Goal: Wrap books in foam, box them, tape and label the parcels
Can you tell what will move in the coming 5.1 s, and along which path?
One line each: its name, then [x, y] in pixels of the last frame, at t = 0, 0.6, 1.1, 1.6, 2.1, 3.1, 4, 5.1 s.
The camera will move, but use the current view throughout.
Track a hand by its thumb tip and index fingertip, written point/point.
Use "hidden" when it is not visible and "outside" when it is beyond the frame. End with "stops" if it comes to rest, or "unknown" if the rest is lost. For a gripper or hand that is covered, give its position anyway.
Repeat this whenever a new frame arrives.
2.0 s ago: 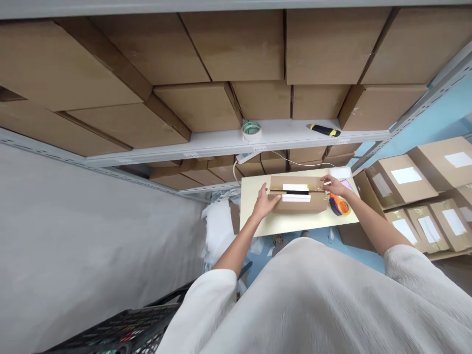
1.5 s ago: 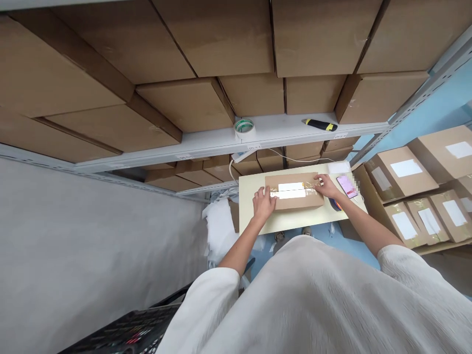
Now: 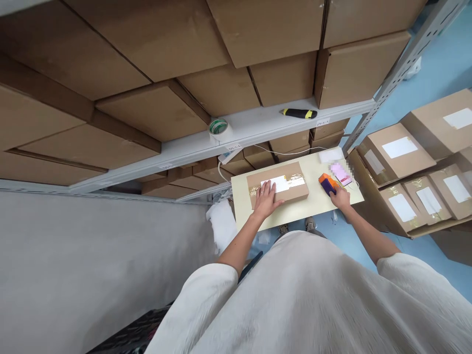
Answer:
orange and blue tape dispenser: [329, 185] [270, 178] [267, 177] [287, 177] [288, 179] [267, 182] stops
left hand: [283, 199]/[276, 184] [279, 201]/[276, 185] [277, 201]/[275, 186] [272, 190]/[274, 184] [282, 177]/[273, 171] [240, 192]/[230, 190] [252, 191]/[248, 189] [269, 201]/[261, 178]
right hand: [329, 192]/[330, 190] [291, 176]/[288, 171] [287, 183]/[292, 173] [300, 185]/[307, 171] [301, 185]/[305, 171] [295, 181]/[289, 173] [292, 182]/[286, 175] [291, 185]/[285, 177]

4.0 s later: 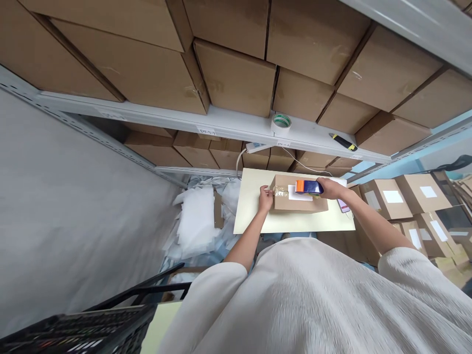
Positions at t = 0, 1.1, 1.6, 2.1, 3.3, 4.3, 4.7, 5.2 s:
orange and blue tape dispenser: [309, 187] [309, 188] [335, 192] [348, 194] [331, 195] [325, 159] [322, 140] [313, 134]
left hand: [272, 191]/[268, 187] [289, 205]/[288, 182] [287, 203]/[287, 180] [286, 203]/[286, 180] [287, 203]/[289, 182] [289, 204]/[290, 183] [289, 205]/[290, 184] [289, 206]/[291, 188]
right hand: [319, 195]/[316, 187] [319, 197]/[315, 188] [344, 198]/[340, 192] [356, 201]/[353, 195] [339, 199]/[332, 193] unknown

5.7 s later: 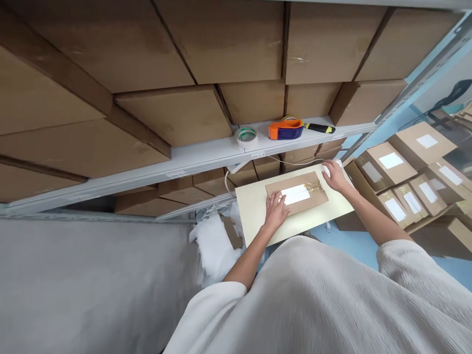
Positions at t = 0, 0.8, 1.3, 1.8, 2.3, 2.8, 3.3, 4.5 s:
left hand: [288, 210]/[287, 196] [335, 187]/[336, 180] [331, 181]/[331, 177] [330, 180]/[330, 177] [332, 168]/[329, 166] [332, 166]/[331, 162] [324, 167]/[322, 162] [322, 162]/[317, 149]
right hand: [323, 173]/[321, 163] [339, 187]/[334, 184] [335, 178]/[332, 178] [323, 169]/[324, 168] [333, 164]/[333, 165] [341, 162]/[338, 160] [345, 163]/[338, 163] [341, 164]/[336, 163]

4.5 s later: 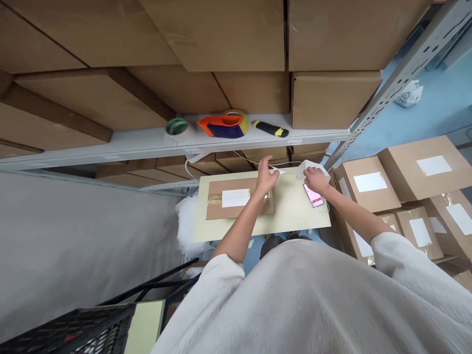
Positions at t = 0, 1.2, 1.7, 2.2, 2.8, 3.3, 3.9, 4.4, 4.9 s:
small cardboard box: [239, 199] [239, 199] [239, 199] [239, 199] [239, 199] [240, 200] [246, 205] [278, 237] [334, 293]
white shipping label: [286, 170] [231, 203] [236, 199] [236, 200] [233, 201] [237, 200] [243, 205] [276, 237] [331, 296]
right hand: [307, 178]/[304, 175] [238, 200]/[248, 197] [246, 199]/[251, 194] [251, 199]/[250, 190] [238, 209]/[237, 201] [250, 207]/[256, 192] [265, 212]/[278, 197] [300, 257]/[318, 243] [360, 329]/[392, 327]

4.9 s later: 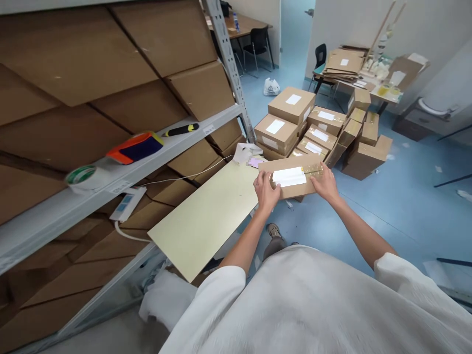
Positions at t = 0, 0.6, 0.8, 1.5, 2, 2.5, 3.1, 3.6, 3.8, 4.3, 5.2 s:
small cardboard box: [291, 177] [314, 145] [315, 141] [328, 113] [331, 101] [327, 96] [328, 97] [327, 96] [328, 98] [328, 98] hidden
white shipping label: [289, 177] [312, 154] [312, 151] [321, 129] [323, 115] [320, 110] [321, 110] [320, 108] [321, 109] [321, 109] hidden
left hand: [277, 185]/[272, 173] [294, 154]/[290, 134] [296, 152]/[294, 132] [309, 127]/[306, 112] [314, 112]/[311, 98] [314, 111]/[311, 99] [313, 120]/[313, 111] [309, 124]/[310, 117] [306, 126]/[308, 119] [282, 137]/[286, 130] [222, 217]/[217, 210]
right hand: [312, 176]/[319, 161] [330, 159]/[348, 145] [330, 158]/[346, 148] [338, 134]/[350, 131] [338, 121]/[350, 117] [336, 116]/[348, 106] [338, 117]/[346, 105] [338, 116]/[346, 104] [336, 120]/[347, 108] [302, 140]/[304, 130] [232, 193]/[224, 195]

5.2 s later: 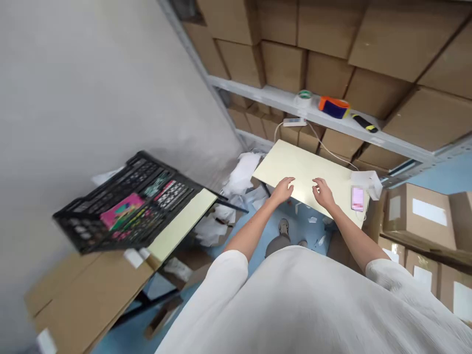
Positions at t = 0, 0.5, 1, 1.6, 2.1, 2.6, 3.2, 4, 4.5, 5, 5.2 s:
pink picture book: [122, 212] [122, 212] [122, 212] [122, 212] [122, 221] [131, 221] [127, 209] [192, 156] [269, 170] [286, 175] [288, 176]
left hand: [291, 186]/[296, 180] [234, 209]/[237, 199] [158, 239]/[160, 226] [118, 245]/[117, 233] [116, 225]/[119, 217] [138, 224]/[138, 218] [117, 217]/[119, 207] [177, 174]/[183, 161] [253, 174]/[261, 167] [268, 172]/[275, 169] [272, 170]/[279, 169]
right hand: [313, 187]/[310, 181] [255, 196]/[251, 191] [183, 217]/[181, 216] [127, 212]/[129, 211] [133, 211]/[135, 212] unknown

